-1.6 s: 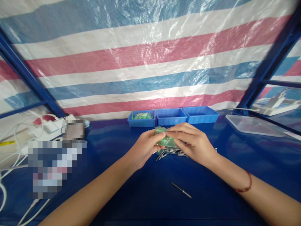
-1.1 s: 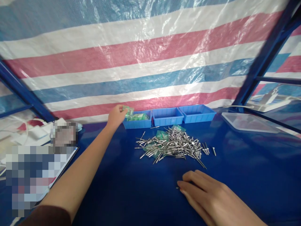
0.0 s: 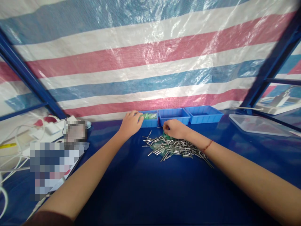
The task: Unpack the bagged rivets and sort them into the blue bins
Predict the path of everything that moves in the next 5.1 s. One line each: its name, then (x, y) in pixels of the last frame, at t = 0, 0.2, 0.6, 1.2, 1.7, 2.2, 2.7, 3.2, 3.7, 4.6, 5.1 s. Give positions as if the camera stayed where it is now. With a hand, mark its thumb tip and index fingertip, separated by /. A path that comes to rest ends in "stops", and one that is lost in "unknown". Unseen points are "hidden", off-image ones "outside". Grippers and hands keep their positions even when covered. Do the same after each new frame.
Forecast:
small green plastic bag: (167, 136) (164, 130) (158, 133) (160, 139) (159, 124) (140, 116) hidden hidden hidden hidden hidden
small green plastic bag: (187, 129) (187, 129) (187, 129) (187, 129) (187, 129) (187, 129) (183, 129) (167, 131) (164, 132) (142, 112) (141, 117)
left hand: (142, 117)/(143, 115) (147, 122)/(148, 118) (162, 131)/(159, 135) (161, 133)/(163, 136) (154, 121)/(155, 122) (143, 115)/(141, 116) (164, 139)/(164, 133) (165, 130)/(164, 127) (157, 125)/(165, 135) (131, 124)/(134, 115) (138, 127)/(140, 126)
right hand: (167, 131)/(166, 133) (166, 122)/(166, 125) (164, 133)/(165, 131) (172, 135)/(165, 135) (169, 129)/(169, 127) (187, 114)/(185, 113) (187, 125)/(186, 128) (171, 125)/(173, 130) (172, 135)/(166, 136) (149, 109)/(145, 110) (153, 115)/(146, 119)

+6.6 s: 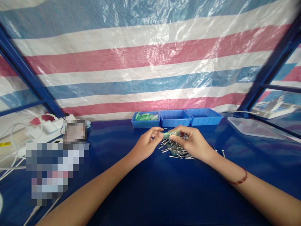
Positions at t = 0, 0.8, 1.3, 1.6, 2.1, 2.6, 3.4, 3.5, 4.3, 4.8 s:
small green plastic bag: (168, 135) (159, 110) (151, 117) hidden hidden hidden hidden hidden hidden hidden
small green plastic bag: (175, 153) (175, 153) (175, 153) (172, 153) (169, 146) (174, 147) (175, 138) (175, 138) (170, 137) (171, 138)
left hand: (162, 132)/(163, 132) (153, 128)/(154, 126) (150, 129)/(149, 136) (173, 159)/(173, 150) (169, 150)/(168, 146) (171, 147)/(170, 149) (172, 142)/(171, 136) (171, 141)/(170, 137) (170, 140)/(170, 139) (170, 131)/(171, 136)
right hand: (170, 136)/(169, 136) (163, 113)/(161, 111) (156, 116)/(154, 116) (179, 151)/(174, 152) (173, 147)/(175, 148) (179, 152)/(175, 149) (177, 132)/(179, 136) (176, 132)/(177, 136) (173, 142)/(171, 141) (179, 136)/(172, 134)

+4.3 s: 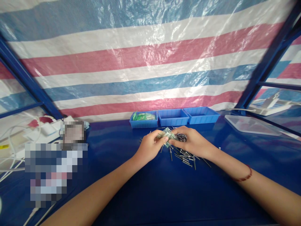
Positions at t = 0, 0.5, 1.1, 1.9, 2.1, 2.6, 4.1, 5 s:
small green plastic bag: (167, 136) (167, 136) (148, 116) hidden hidden hidden hidden hidden
pile of silver rivets: (182, 149) (182, 149) (182, 149) (179, 142) (180, 140) (175, 143) (176, 139) (178, 144)
left hand: (167, 139)/(167, 138) (167, 130)/(168, 135) (147, 114)/(148, 116) (185, 157)/(178, 131) (179, 147)/(178, 134) (179, 158)/(173, 132) (168, 136)/(173, 131) (176, 150)/(175, 133)
right hand: (170, 141)/(169, 140) (176, 134)/(168, 132) (196, 117)/(191, 117) (180, 149)/(174, 135) (186, 142)/(182, 138) (179, 139)/(175, 136) (176, 134)/(175, 131) (178, 143)/(172, 132)

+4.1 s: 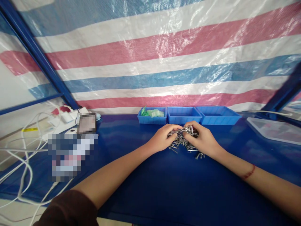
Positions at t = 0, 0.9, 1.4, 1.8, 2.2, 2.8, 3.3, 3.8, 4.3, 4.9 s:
pile of silver rivets: (185, 139) (187, 143) stops
silver blind rivet: hidden hidden hidden hidden (194, 142) (189, 141) (186, 139) (187, 110) hidden hidden
left hand: (176, 134)/(182, 129) (184, 150)/(184, 132) (185, 164)/(181, 135) (189, 148)/(191, 140) (190, 150)/(190, 144) (188, 144)/(188, 145) (183, 140)/(182, 142) (169, 134)/(175, 134) (171, 137)/(176, 137) (173, 139)/(179, 138)
right hand: (185, 133)/(184, 130) (186, 143)/(181, 130) (209, 155)/(208, 155) (203, 154)/(207, 159) (201, 144)/(198, 146) (194, 142)/(190, 140) (190, 140)/(185, 142) (190, 111)/(187, 112) (206, 154)/(206, 156) (201, 151)/(203, 155)

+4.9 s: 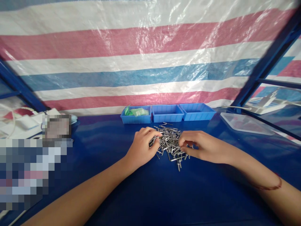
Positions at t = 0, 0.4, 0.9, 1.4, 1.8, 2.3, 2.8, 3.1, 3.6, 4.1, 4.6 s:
silver blind rivet: (179, 148) (173, 144) (171, 142) (168, 140) (172, 109) hidden hidden hidden hidden hidden hidden
left hand: (156, 139)/(162, 138) (173, 148)/(173, 148) (169, 146)/(169, 147) (166, 143)/(165, 144) (161, 140)/(165, 136) (163, 149)/(165, 150) (163, 149)/(165, 150) (163, 149)/(165, 151) (170, 154)/(169, 148) (169, 153)/(170, 151) (168, 152)/(170, 152)
right hand: (182, 148)/(184, 152) (174, 145)/(174, 144) (173, 142)/(171, 142) (171, 143)/(168, 144) (175, 111)/(174, 114) (184, 148)/(181, 153) (181, 153)/(182, 158) (179, 155)/(180, 158) (184, 152)/(185, 156) (185, 156)/(182, 160) (185, 156)/(186, 160)

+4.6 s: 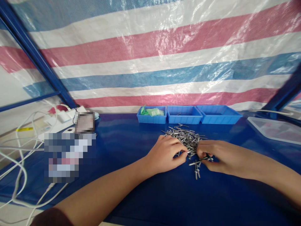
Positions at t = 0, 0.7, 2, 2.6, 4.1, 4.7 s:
silver blind rivet: (201, 159) (193, 149) (193, 111) hidden hidden hidden
silver blind rivet: hidden hidden hidden (189, 132) (187, 141) (186, 140)
left hand: (186, 153)/(188, 154) (194, 154)/(193, 153) (182, 142)/(182, 133) (183, 157)/(176, 153) (187, 143)/(186, 142) (182, 139)/(184, 140)
right hand: (205, 160)/(206, 164) (194, 149)/(192, 150) (196, 113)/(194, 117) (192, 134)/(189, 138) (186, 145)/(181, 147) (190, 144)/(190, 142)

